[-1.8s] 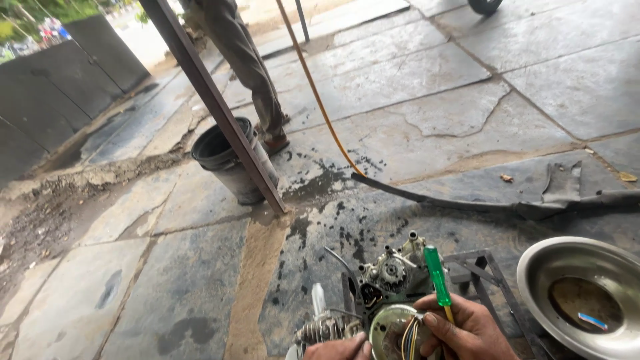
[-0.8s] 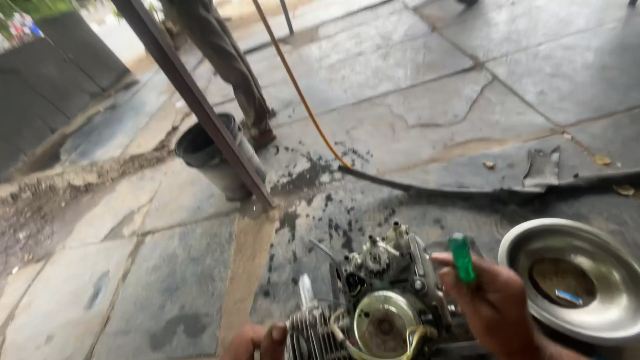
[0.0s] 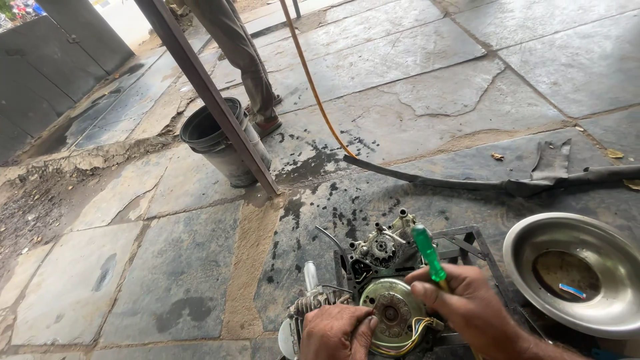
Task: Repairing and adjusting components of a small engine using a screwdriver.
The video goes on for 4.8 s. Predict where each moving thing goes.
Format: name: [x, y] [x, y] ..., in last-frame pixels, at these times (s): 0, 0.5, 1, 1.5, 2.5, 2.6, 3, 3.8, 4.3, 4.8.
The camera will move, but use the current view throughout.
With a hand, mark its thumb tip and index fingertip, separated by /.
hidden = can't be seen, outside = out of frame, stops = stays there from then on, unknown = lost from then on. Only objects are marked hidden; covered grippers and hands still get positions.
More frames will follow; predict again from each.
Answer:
green-handled screwdriver with yellow shaft: [438, 276] [405, 284] [400, 306] [399, 300] [395, 335] [397, 341] [434, 328] [400, 320] [439, 332] [419, 338]
left hand: [373, 321]/[367, 311] [387, 324]/[384, 319] [389, 330]/[378, 332] [380, 337]/[373, 332] [375, 335]/[372, 336] [379, 338]/[373, 341] [377, 335]/[365, 343] [388, 344]/[372, 343] [366, 336]/[354, 337] [380, 331]/[368, 331]
right hand: [418, 288]/[411, 288] [394, 296]/[398, 313] [407, 332]/[412, 334] [392, 314]/[403, 333] [392, 339]/[389, 334] [400, 342]/[394, 337] [404, 312]/[406, 303] [388, 340]/[397, 350] [405, 323]/[404, 314] [392, 329]/[384, 311]

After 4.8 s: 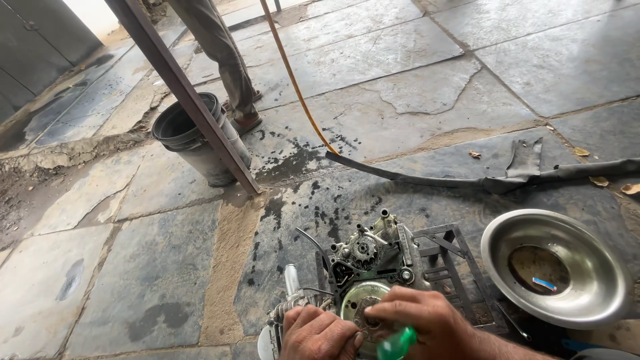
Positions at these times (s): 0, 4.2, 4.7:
green-handled screwdriver with yellow shaft: [403, 341] hidden [528, 181]

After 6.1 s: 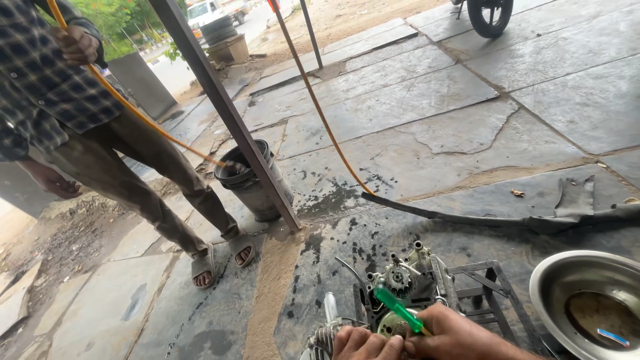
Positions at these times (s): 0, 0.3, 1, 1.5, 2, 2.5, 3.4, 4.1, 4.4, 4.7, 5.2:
green-handled screwdriver with yellow shaft: [417, 325] [487, 342] [449, 343] [424, 344] [428, 339] outside [459, 342] [440, 341] [406, 335] [439, 300] [455, 289]
bundle of yellow and multicolored wires: hidden hidden hidden hidden hidden hidden hidden [394, 354] [378, 343] outside outside
left hand: [397, 348]/[394, 335] [397, 350]/[393, 352] [376, 347]/[369, 354] [401, 352]/[395, 349] [406, 355]/[402, 347] [406, 359]/[400, 353] [392, 358]/outside [364, 346]/[356, 336] [352, 336]/[345, 330] [315, 328]/[317, 319] [384, 343]/[379, 322]

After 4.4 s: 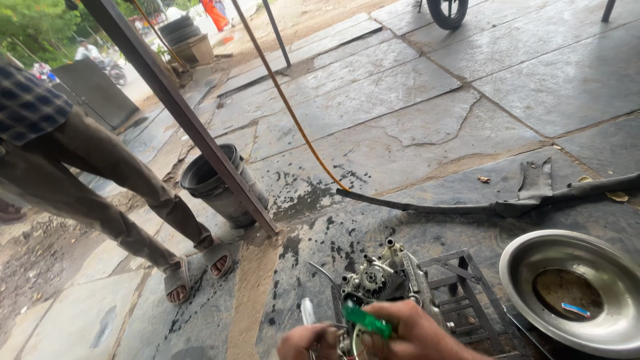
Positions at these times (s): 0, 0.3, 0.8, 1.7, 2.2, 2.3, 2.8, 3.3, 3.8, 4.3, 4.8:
green-handled screwdriver with yellow shaft: [383, 329] [412, 291] [427, 279] [414, 300] [401, 328] [400, 330] [401, 330] [442, 290] [464, 265] [454, 271] [442, 285]
bundle of yellow and multicolored wires: [357, 340] outside outside [399, 354] [382, 353] [382, 353] [381, 352] outside outside [326, 303] [281, 299]
left hand: [333, 334]/[326, 329] [292, 333]/[295, 322] [362, 339]/[356, 319] [374, 340]/[369, 337] [371, 333]/[366, 325] [371, 331]/[365, 325] [369, 333]/[360, 339] [340, 346]/[336, 356] outside/[340, 317] [314, 340]/[313, 321] [283, 327]/[294, 316]
right hand: [362, 338]/[362, 334] [393, 297]/[375, 288] [407, 279]/[394, 274] [393, 304]/[387, 300] [380, 341]/[367, 337] [379, 341]/[368, 337] [380, 340]/[372, 339] [420, 298]/[408, 288] [463, 256]/[447, 251] [455, 262]/[453, 231] [448, 275]/[456, 228]

